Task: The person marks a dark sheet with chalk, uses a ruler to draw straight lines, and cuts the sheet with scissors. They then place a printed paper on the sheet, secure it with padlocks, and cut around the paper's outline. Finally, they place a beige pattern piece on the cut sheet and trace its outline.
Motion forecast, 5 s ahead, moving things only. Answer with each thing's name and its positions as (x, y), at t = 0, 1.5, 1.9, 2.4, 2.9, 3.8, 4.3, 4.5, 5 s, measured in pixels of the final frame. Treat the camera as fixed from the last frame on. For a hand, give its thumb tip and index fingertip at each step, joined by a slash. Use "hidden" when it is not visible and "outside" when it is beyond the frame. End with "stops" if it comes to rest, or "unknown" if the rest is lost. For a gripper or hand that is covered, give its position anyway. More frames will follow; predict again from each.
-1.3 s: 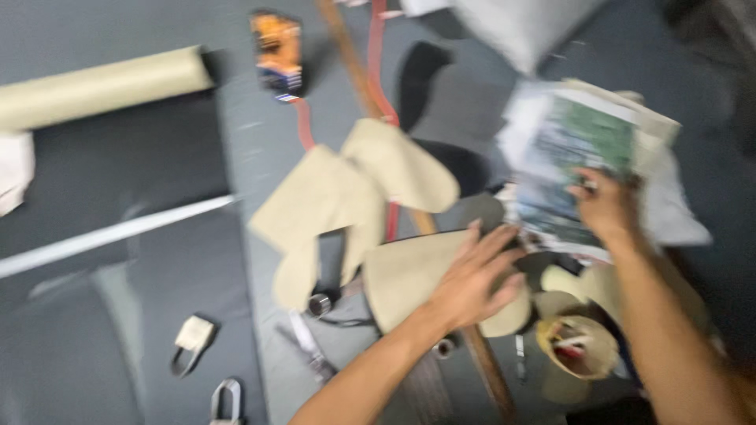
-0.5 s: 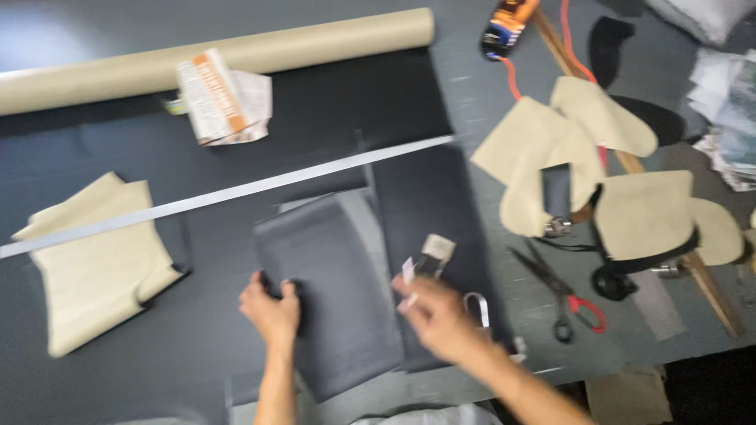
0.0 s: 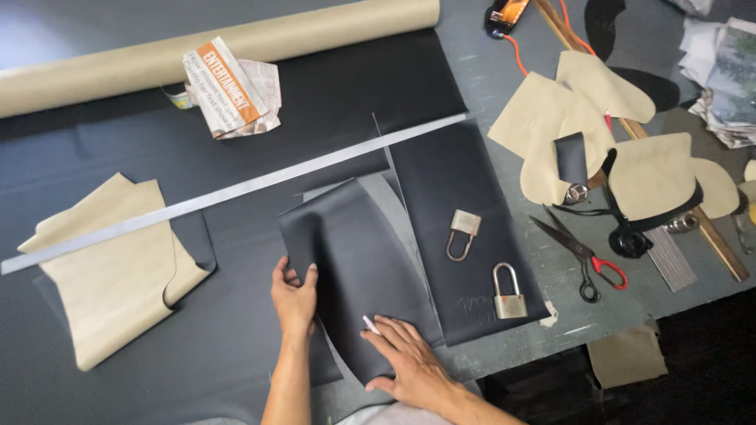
white chalk stick: (371, 325) (432, 311) (431, 309) (436, 307) (429, 310) (429, 309) (396, 295) (390, 299) (371, 319)
curved leather cutout, dark with beige reverse: (354, 277) (324, 283) (322, 285) (322, 283) (324, 286) (326, 287) (320, 288) (319, 288) (315, 292)
left hand: (314, 270)/(287, 259) (365, 277)/(366, 251) (364, 278)/(364, 252) (367, 274)/(364, 248) (365, 272)/(358, 244) (364, 272)/(358, 247) (363, 273)/(357, 247) (363, 274)/(357, 249) (351, 283)/(341, 260)
right hand: (370, 390)/(366, 335) (419, 322)/(419, 306) (419, 319)/(417, 304) (424, 317)/(421, 304) (419, 319)/(415, 305) (418, 319)/(415, 306) (378, 331)/(385, 300) (377, 335)/(379, 303) (366, 354)/(363, 323)

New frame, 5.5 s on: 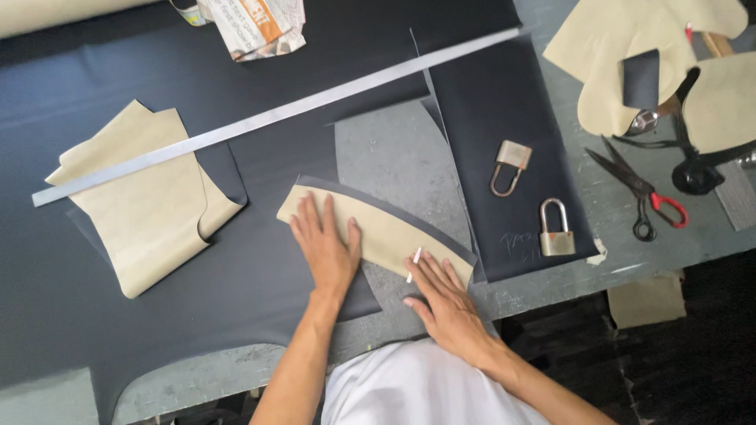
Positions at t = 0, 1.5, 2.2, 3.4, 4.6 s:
white chalk stick: (415, 263) (417, 258) (414, 262) (417, 263) (445, 210)
left hand: (352, 222)/(329, 198) (352, 216)/(320, 192) (362, 221)/(319, 190) (371, 226)/(309, 193) (375, 233)/(309, 195)
right hand: (407, 301)/(409, 259) (408, 298)/(410, 255) (407, 301)/(409, 258) (407, 306)/(410, 261) (625, 228)/(635, 209)

